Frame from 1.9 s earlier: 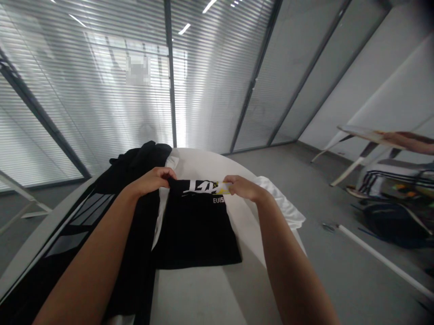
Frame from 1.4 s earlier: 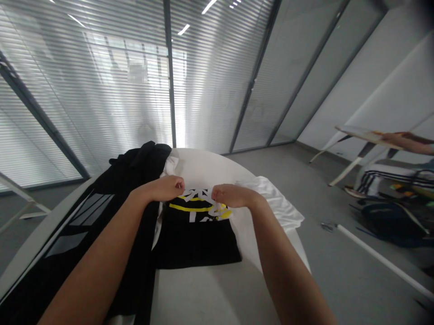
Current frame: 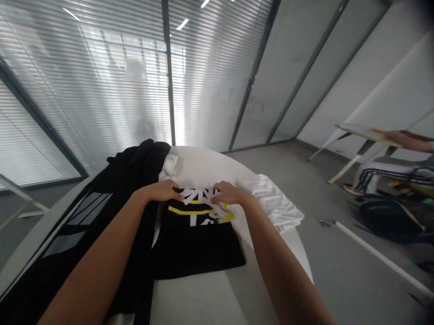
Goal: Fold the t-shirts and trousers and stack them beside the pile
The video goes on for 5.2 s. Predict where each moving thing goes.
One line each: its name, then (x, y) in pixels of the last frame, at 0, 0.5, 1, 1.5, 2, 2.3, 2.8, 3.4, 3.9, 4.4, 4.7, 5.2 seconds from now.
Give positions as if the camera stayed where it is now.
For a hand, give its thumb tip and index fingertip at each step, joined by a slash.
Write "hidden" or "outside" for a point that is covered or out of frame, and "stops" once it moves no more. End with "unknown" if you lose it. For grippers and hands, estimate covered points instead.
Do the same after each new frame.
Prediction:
black t-shirt with white and yellow print: (199, 232) (194, 191) (194, 206) (192, 205) (192, 208) (193, 210) (197, 208) (196, 209) (196, 209) (195, 209) (206, 194) (277, 177)
left hand: (184, 198)/(180, 199) (180, 179)/(179, 174) (190, 185)/(190, 182) (187, 184)/(185, 186) (184, 184)/(178, 195) (185, 185)/(180, 196) (185, 183)/(179, 195) (180, 183)/(172, 194) (154, 199)/(156, 195) stops
right hand: (212, 200)/(213, 191) (216, 183)/(216, 178) (200, 186)/(200, 181) (194, 189)/(195, 183) (214, 200)/(214, 192) (220, 197)/(219, 195) (227, 191)/(226, 189) (226, 202)/(224, 196) (221, 198)/(222, 196) (218, 194)/(219, 188) (219, 176)/(223, 169) (301, 182)/(311, 189)

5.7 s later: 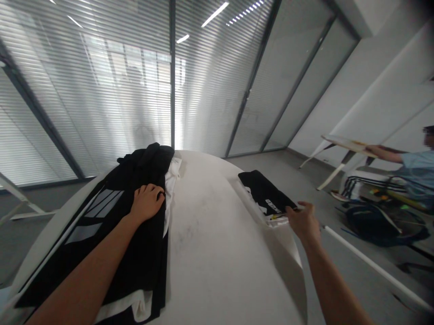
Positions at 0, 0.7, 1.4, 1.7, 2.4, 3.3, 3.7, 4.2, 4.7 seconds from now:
black Nike t-shirt: (115, 224) (115, 224) (115, 224) (118, 219) (117, 221) (121, 219) (148, 223) (166, 226) (175, 226)
left hand: (162, 194)/(163, 193) (161, 193)/(163, 192) (162, 193)/(164, 192) (147, 185)/(140, 183) (149, 183)/(147, 185) (173, 187)/(166, 192) (226, 179)/(224, 181) (218, 198)/(223, 194) (184, 264)/(182, 266)
right hand: (287, 206)/(297, 203) (214, 194)/(214, 184) (206, 203)/(204, 193) (205, 204)/(204, 193) (205, 203)/(204, 193) (207, 203)/(204, 195) (230, 184)/(219, 186) (229, 194)/(227, 193) (236, 197)/(237, 200)

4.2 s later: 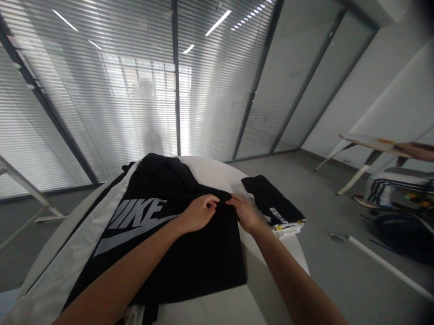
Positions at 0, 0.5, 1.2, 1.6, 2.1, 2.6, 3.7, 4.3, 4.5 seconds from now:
black Nike t-shirt: (163, 235) (173, 234) (175, 240) (183, 232) (187, 227) (184, 229) (188, 229) stops
left hand: (214, 207)/(220, 203) (176, 277)/(174, 279) (181, 218)/(182, 221) (168, 187)/(167, 181) (159, 177)/(162, 176) unknown
right hand: (227, 202)/(225, 201) (236, 205)/(238, 208) (207, 197)/(206, 188) (192, 192)/(194, 184) (208, 184)/(209, 182) (232, 175)/(232, 173) (231, 168)/(230, 164) (211, 177)/(213, 170) (215, 179)/(220, 174)

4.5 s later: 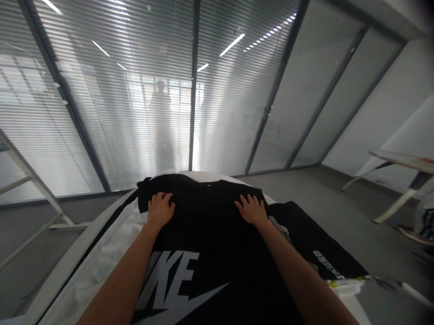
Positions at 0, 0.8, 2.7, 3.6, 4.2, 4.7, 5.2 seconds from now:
left hand: (171, 202)/(172, 194) (150, 195)/(149, 190) (161, 166)/(163, 169) (187, 192)/(185, 183) (183, 198)/(183, 185) (188, 205)/(192, 193) (187, 204)/(192, 194)
right hand: (236, 203)/(242, 196) (217, 214)/(215, 206) (219, 214)/(216, 206) (219, 214)/(217, 207) (219, 213)/(217, 206) (252, 193)/(249, 191) (257, 197)/(258, 196)

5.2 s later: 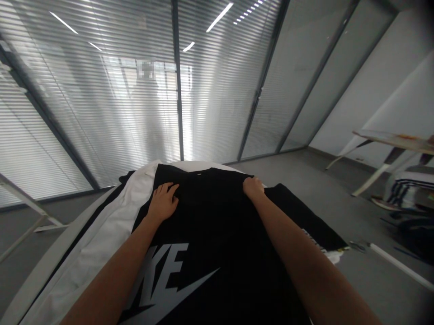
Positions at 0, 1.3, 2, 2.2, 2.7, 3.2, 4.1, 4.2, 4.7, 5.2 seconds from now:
left hand: (174, 196)/(179, 185) (174, 196)/(178, 185) (174, 197)/(179, 185) (174, 197)/(179, 185) (174, 197)/(179, 185) (174, 197)/(179, 186) (175, 197)/(179, 186) (175, 197)/(179, 186) (200, 176)/(205, 174) (216, 174)/(219, 175)

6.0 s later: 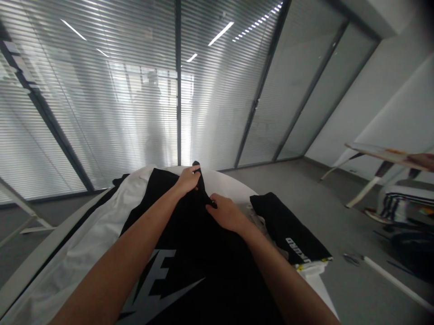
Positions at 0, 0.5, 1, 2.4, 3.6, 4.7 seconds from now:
black Nike t-shirt: (183, 253) (161, 253) (158, 259) (183, 268) (201, 256) (203, 259)
left hand: (201, 173)/(200, 166) (174, 168)/(174, 156) (154, 177)/(156, 169) (177, 196)/(177, 186) (187, 196)/(187, 180) (181, 223)/(180, 222)
right hand: (209, 205)/(209, 206) (169, 209)/(168, 204) (137, 248)/(134, 235) (220, 209)/(214, 206) (227, 203)/(224, 194) (222, 226)/(221, 221)

